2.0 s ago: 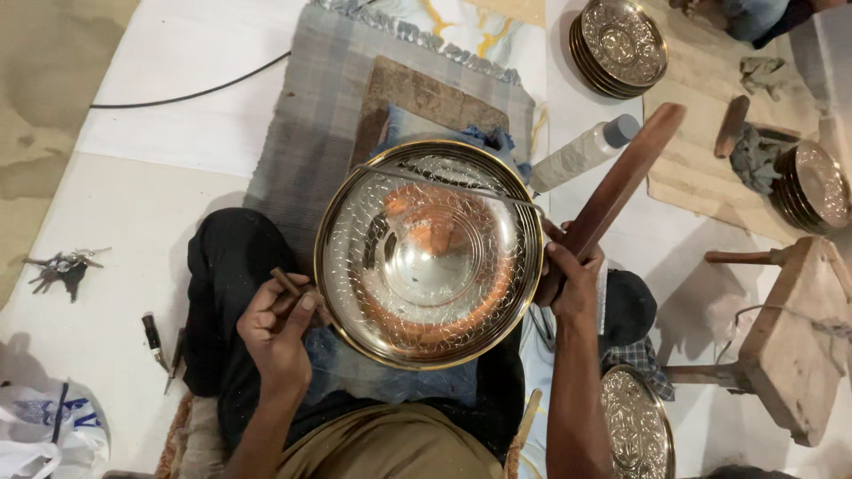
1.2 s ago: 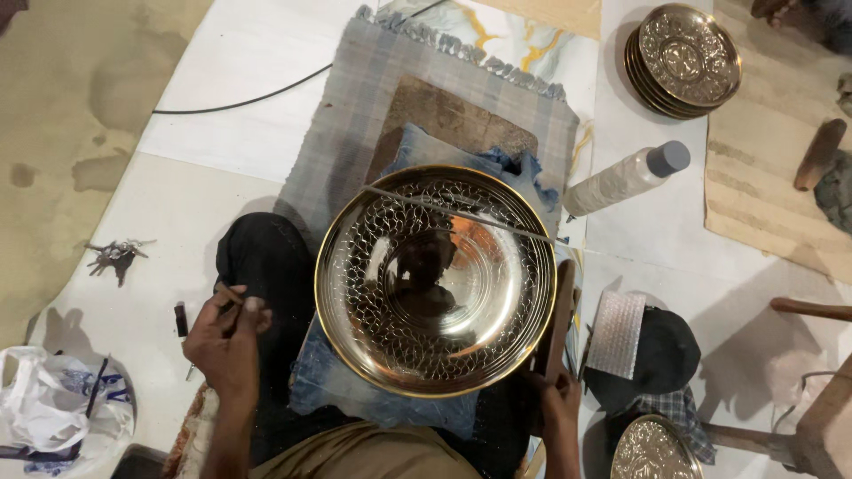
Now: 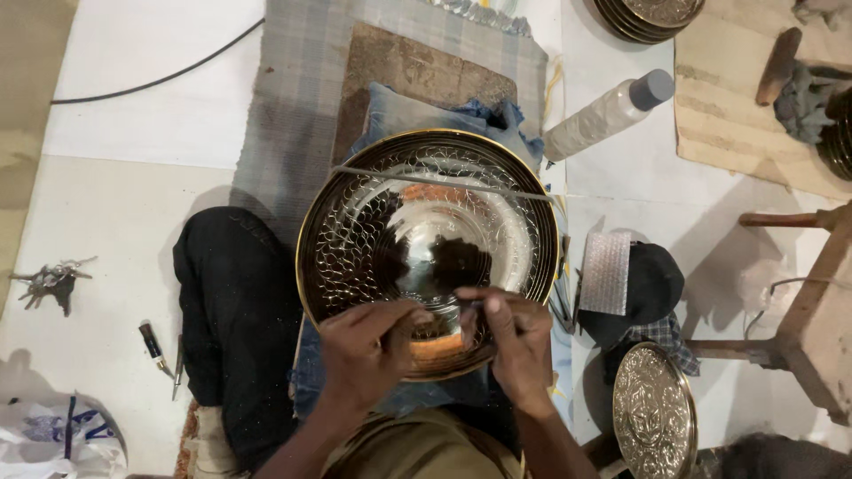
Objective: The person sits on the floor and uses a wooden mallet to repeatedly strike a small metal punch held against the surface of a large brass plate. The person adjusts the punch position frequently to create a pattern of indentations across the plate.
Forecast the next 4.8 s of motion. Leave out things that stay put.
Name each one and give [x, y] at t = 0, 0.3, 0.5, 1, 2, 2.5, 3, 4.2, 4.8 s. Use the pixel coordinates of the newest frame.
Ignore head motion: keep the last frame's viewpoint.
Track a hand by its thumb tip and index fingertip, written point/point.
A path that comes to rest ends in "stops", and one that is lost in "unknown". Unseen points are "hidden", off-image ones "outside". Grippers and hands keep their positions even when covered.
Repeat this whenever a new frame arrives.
slim brown metal punch: [474, 301] [509, 270] [501, 264] [491, 259] [481, 262] [481, 262] [482, 263] [478, 275] [477, 286]
left hand: [416, 309]/[416, 300] [375, 302]/[371, 299] [380, 314]/[371, 308] [380, 315]/[373, 310] [382, 319]/[374, 316] [384, 325]/[374, 320] [385, 324]/[375, 320] [380, 320]/[375, 311] [379, 322]/[375, 313]
right hand: [494, 297]/[467, 299] [478, 255]/[484, 239] [474, 247]/[477, 238] [464, 245]/[469, 235] [453, 239]/[468, 239] [453, 239]/[468, 240] [452, 241]/[470, 242] [453, 253]/[468, 253] [451, 266]/[468, 270]

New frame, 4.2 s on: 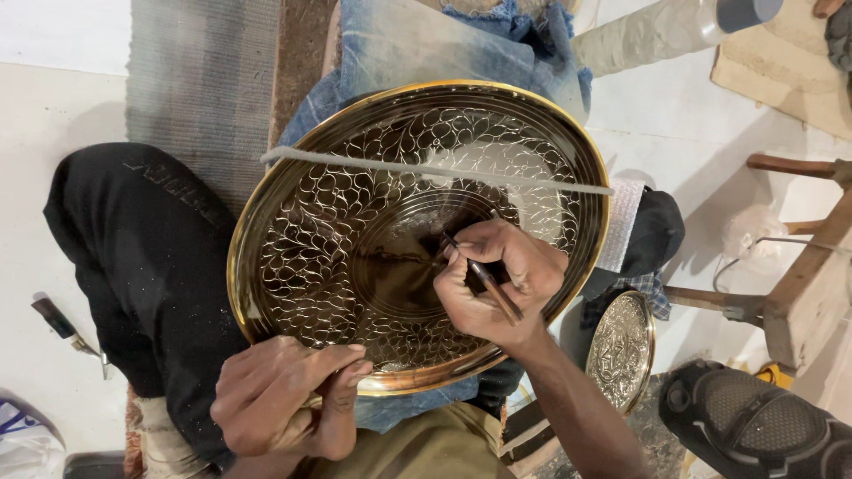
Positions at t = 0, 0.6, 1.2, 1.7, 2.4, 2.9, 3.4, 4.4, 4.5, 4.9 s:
slim brown metal punch: [486, 283] [483, 296] [480, 302] [480, 308] [480, 315] [480, 325] [474, 331] [455, 350] [454, 408] [453, 346]
left hand: [354, 351]/[348, 339] [354, 354]/[347, 340] [357, 353]/[350, 341] [357, 351]/[351, 340] [360, 355]/[351, 342] [359, 354]/[353, 344] [359, 355]/[353, 344] [384, 370]/[384, 341] [399, 402]/[437, 375] [448, 425]/[481, 408]
right hand: [453, 246]/[475, 254] [449, 263]/[473, 274] [448, 269]/[470, 281] [450, 275]/[471, 287] [450, 282]/[470, 294] [446, 289]/[469, 301] [442, 296]/[463, 307] [435, 344]/[448, 321] [438, 389]/[447, 337] [469, 404]/[481, 327]

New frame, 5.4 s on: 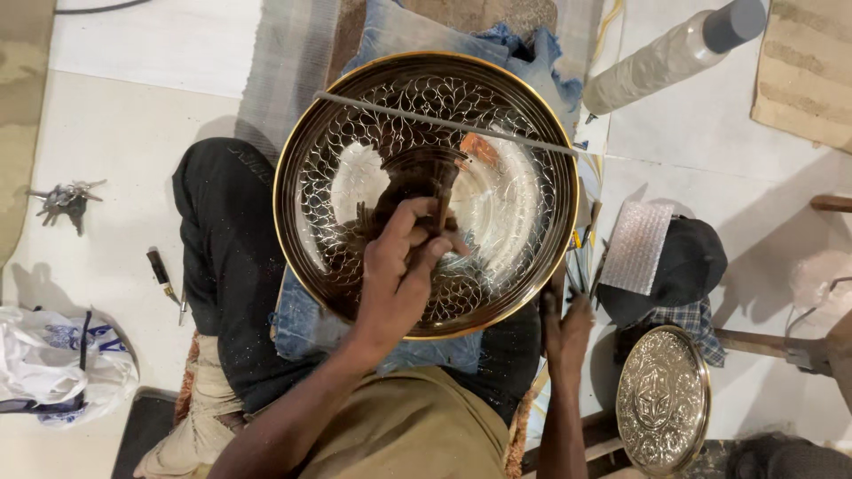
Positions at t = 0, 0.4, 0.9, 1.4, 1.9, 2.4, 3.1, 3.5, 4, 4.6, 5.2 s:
long wooden mallet: [555, 295] [556, 299] [571, 251] [504, 222] [503, 239] [500, 237] [491, 239] [528, 204] [503, 220] [490, 226] [594, 234]
slim brown metal punch: [443, 213] [441, 220] [455, 231] [458, 236] hidden hidden hidden [460, 235] [462, 232] [433, 242] [400, 254]
left hand: [443, 237]/[451, 218] [445, 237]/[457, 220] [434, 256]/[462, 221] [436, 256]/[454, 228] [440, 259]/[456, 226] [438, 262]/[454, 231] [441, 261]/[450, 239] [442, 267]/[456, 226] [441, 267]/[458, 225] [435, 265]/[454, 225] [385, 253]/[391, 239]
right hand: [548, 284]/[567, 278] [545, 300]/[562, 286] [542, 326]/[589, 266] [586, 301]/[557, 220] [603, 300]/[543, 226] [595, 299]/[535, 225] [585, 299]/[529, 225] [582, 285]/[576, 188] [582, 293]/[557, 209] [575, 293]/[544, 220] [535, 298]/[567, 257]

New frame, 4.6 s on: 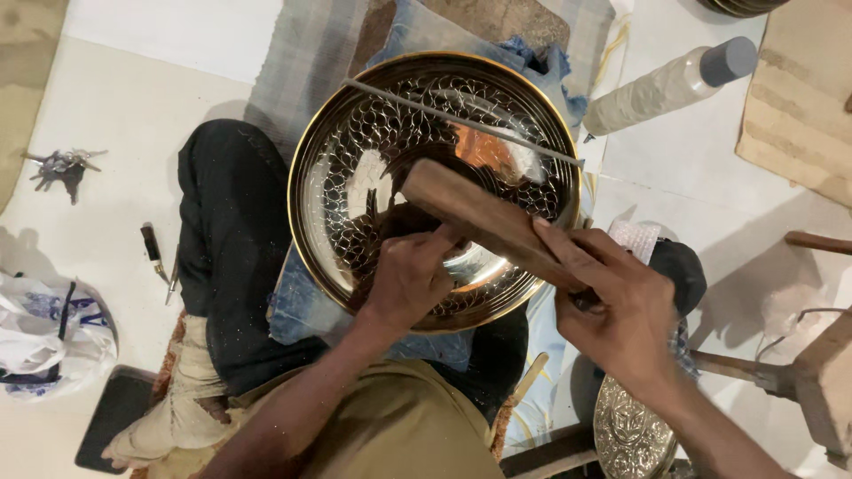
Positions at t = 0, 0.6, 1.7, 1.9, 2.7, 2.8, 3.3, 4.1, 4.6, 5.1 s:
long wooden mallet: [495, 226] [594, 242] [598, 331] [587, 329] [562, 287] [558, 273] [531, 234] [497, 235] [504, 218] [529, 206]
slim brown metal punch: [435, 240] [403, 248] [163, 263] stops
black punch with brass band: [153, 249] [153, 249] [110, 230] [179, 187] [462, 240] [463, 241] [466, 240] [470, 242] stops
left hand: [435, 262]/[459, 224] [391, 244]/[399, 230] [118, 202]/[125, 200] [195, 192]/[199, 178] [422, 256]/[460, 230] [419, 258]/[461, 230] [424, 257]/[459, 227] [426, 265]/[463, 227] stops
right hand: [572, 298]/[549, 224] [532, 301]/[567, 263] [481, 323]/[519, 300] [478, 324]/[517, 305] [501, 341]/[518, 329] [510, 337]/[536, 313] [563, 324]/[583, 273] [577, 315]/[565, 257] [571, 319]/[577, 247] [568, 307]/[573, 240]

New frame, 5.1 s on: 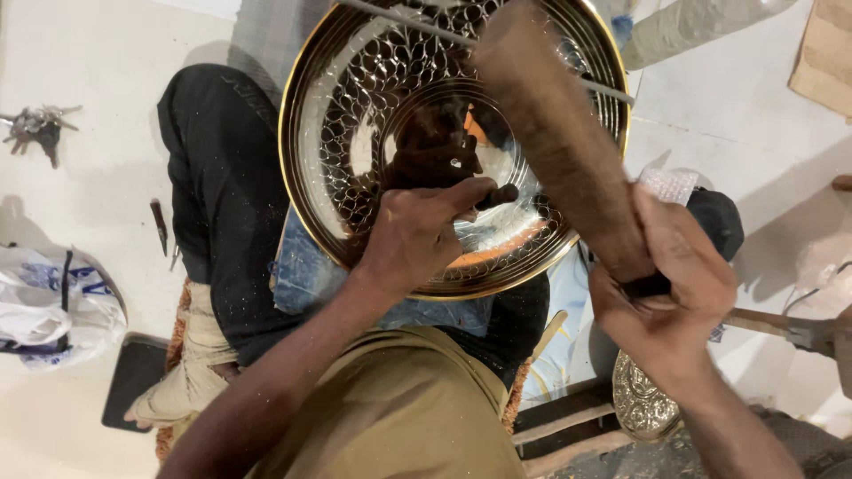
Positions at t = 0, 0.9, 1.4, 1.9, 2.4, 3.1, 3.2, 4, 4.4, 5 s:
long wooden mallet: [566, 149] [541, 155] [558, 152] [522, 168] [506, 186] [504, 199] [522, 187] [512, 216] [585, 219] [579, 205]
black punch with brass band: [498, 197] [495, 199] [493, 201] [491, 202] [484, 206] [474, 211] [473, 212] [480, 210] [483, 209] [488, 213]
left hand: [447, 217]/[487, 177] [447, 215]/[491, 179] [437, 219]/[486, 181] [437, 219]/[476, 189] [434, 215]/[481, 187] [420, 218]/[472, 190] [416, 217]/[469, 196] [436, 216]/[483, 192] [425, 215]/[482, 190] [439, 217]/[490, 196]
right hand: [607, 266]/[622, 189] [592, 263]/[619, 179] [596, 269]/[630, 189] [594, 285]/[599, 200] [579, 271]/[567, 191] [582, 295]/[573, 223] [586, 296]/[613, 226] [574, 300]/[578, 240] [578, 293]/[603, 252] [572, 288]/[620, 241]

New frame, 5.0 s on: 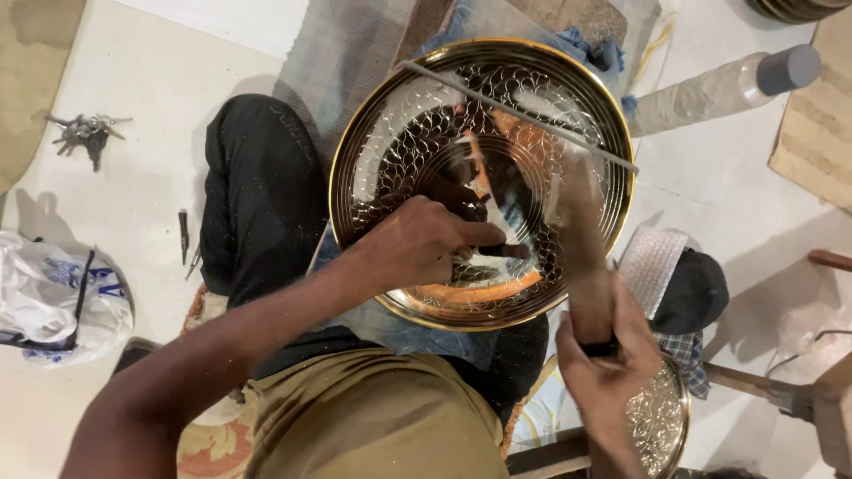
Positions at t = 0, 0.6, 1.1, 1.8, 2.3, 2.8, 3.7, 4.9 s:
long wooden mallet: [586, 250] [549, 254] [589, 295] [561, 287] [526, 282] [529, 275] [542, 284] [588, 316]
black punch with brass band: [503, 250] [492, 249] [492, 251] [483, 256] stops
left hand: [458, 250]/[506, 235] [454, 248]/[505, 235] [438, 246]/[494, 235] [427, 245]/[487, 242] [424, 240]/[491, 242] [437, 240]/[495, 243] [419, 233]/[487, 245] [426, 231]/[490, 242]
right hand: [576, 326]/[622, 285] [562, 336]/[587, 280] [560, 328]/[599, 293] [553, 348]/[608, 311] [527, 361]/[558, 308] [524, 353]/[565, 304] [518, 345]/[556, 308] [525, 343]/[573, 320]

